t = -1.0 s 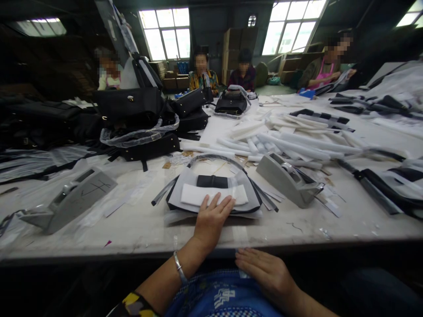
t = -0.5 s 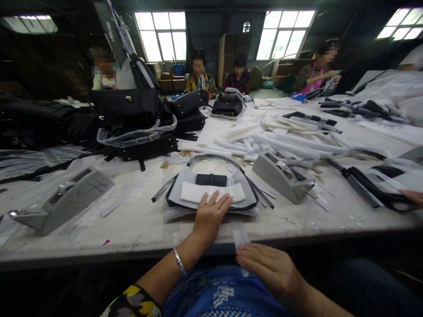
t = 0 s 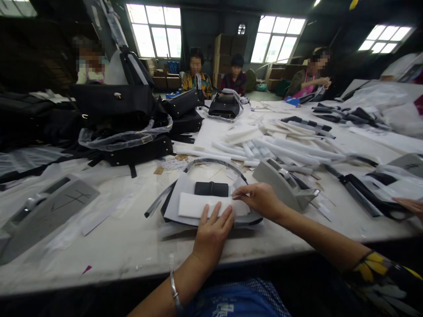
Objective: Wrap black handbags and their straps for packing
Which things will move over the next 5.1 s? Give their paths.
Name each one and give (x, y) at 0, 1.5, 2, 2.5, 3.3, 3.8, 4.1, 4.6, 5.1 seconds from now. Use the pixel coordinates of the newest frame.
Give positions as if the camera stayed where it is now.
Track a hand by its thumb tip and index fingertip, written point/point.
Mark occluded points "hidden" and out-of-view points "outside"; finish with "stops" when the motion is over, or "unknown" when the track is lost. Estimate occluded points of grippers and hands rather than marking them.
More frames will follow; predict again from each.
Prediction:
piece of clear tape: hidden (295, 176) (304, 174) (321, 204) (251, 205) (233, 206) (234, 207) hidden hidden
left hand: (231, 224)/(235, 215) (217, 221)/(238, 212) (217, 221)/(237, 211) (217, 222)/(237, 212) (229, 222)/(239, 212) (234, 224)/(238, 212) stops
right hand: (235, 197)/(232, 197) (297, 174)/(296, 178) (309, 169)/(307, 176) (326, 202)/(323, 208) (258, 211)/(259, 212) (235, 206)/(234, 201) (232, 204)/(233, 195) (229, 192)/(230, 186) (230, 202)/(227, 190)

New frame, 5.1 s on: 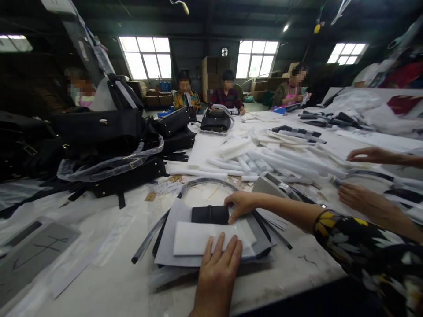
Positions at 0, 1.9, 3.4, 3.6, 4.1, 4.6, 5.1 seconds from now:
black handbag bundled with white foam and folded strap: (210, 231) (219, 228) hidden hidden (210, 228) (212, 228) (209, 215)
thin white wrapping strip: (242, 229) (242, 226) hidden hidden (236, 225) (241, 224) (238, 205)
thin white wrapping strip: hidden hidden (85, 211) (100, 205) (174, 182) (276, 215) (295, 255)
left hand: (240, 261)/(243, 242) (184, 264)/(196, 242) unknown
right hand: (232, 228)/(227, 212) (207, 289)/(212, 273) (86, 216)/(89, 208) (100, 208)/(103, 201) (199, 174)/(204, 179) (278, 217)/(287, 235) (268, 256)/(258, 244)

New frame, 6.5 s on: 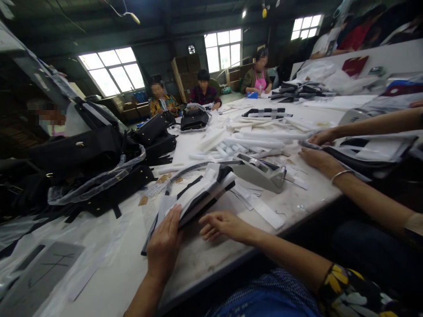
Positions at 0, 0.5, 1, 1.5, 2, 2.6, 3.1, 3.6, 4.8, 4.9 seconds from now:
black handbag bundled with white foam and folded strap: (197, 195) (191, 190) (196, 191) (188, 189) (194, 182) (206, 206) (209, 210) (211, 209) (216, 203) (217, 204)
thin white wrapping strip: (214, 182) (198, 177) (204, 179) (197, 176) (201, 172) hidden hidden hidden (235, 193) (235, 194)
thin white wrapping strip: (264, 210) (265, 211) (255, 208) (232, 237) (228, 270) (194, 184) (192, 192) (193, 192) (196, 218) (197, 218)
left hand: (177, 227)/(180, 207) (174, 222)/(167, 204) (176, 223)/(171, 204) (173, 221)/(165, 203) (174, 219)/(169, 202) (203, 232)/(210, 217) (210, 238)/(217, 223) (210, 236)/(217, 221) (213, 236)/(214, 224) (211, 237)/(212, 225)
right hand: (207, 216)/(202, 224) (249, 198)/(245, 198) (246, 192)/(243, 193) (226, 230)/(220, 228) (194, 235)/(188, 214) (196, 186)/(194, 184) (182, 184)/(184, 184) (184, 181)/(187, 183) (209, 223)/(198, 229) (215, 226)/(202, 231)

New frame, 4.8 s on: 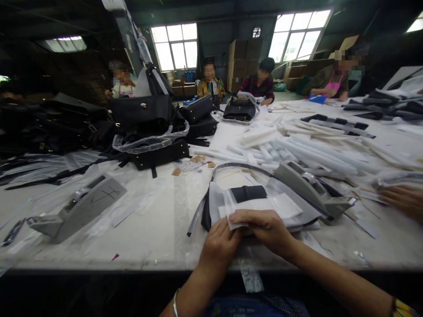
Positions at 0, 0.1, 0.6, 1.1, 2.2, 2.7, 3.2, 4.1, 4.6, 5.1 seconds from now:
thin white wrapping strip: (231, 210) (232, 210) (232, 205) (231, 207) (226, 208) (241, 282) (235, 253) (227, 213) (230, 213) (233, 213)
left hand: (242, 234)/(246, 223) (240, 235)/(244, 224) (235, 236)/(243, 224) (232, 237)/(244, 224) (222, 232)/(242, 228) (231, 235)/(243, 223) unknown
right hand: (244, 220)/(232, 221) (249, 227)/(236, 226) (251, 244)/(238, 239) (259, 273)/(243, 265) (215, 200)/(225, 202) (270, 280)/(262, 258) (235, 287)/(230, 283) (241, 217)/(234, 218) (228, 213)/(234, 211) (227, 209)/(233, 204)

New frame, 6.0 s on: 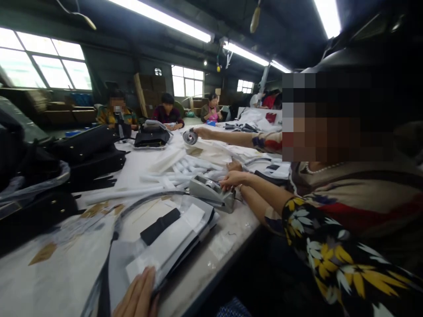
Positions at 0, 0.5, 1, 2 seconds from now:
piece of clear tape: hidden (216, 185) (227, 178) (227, 210)

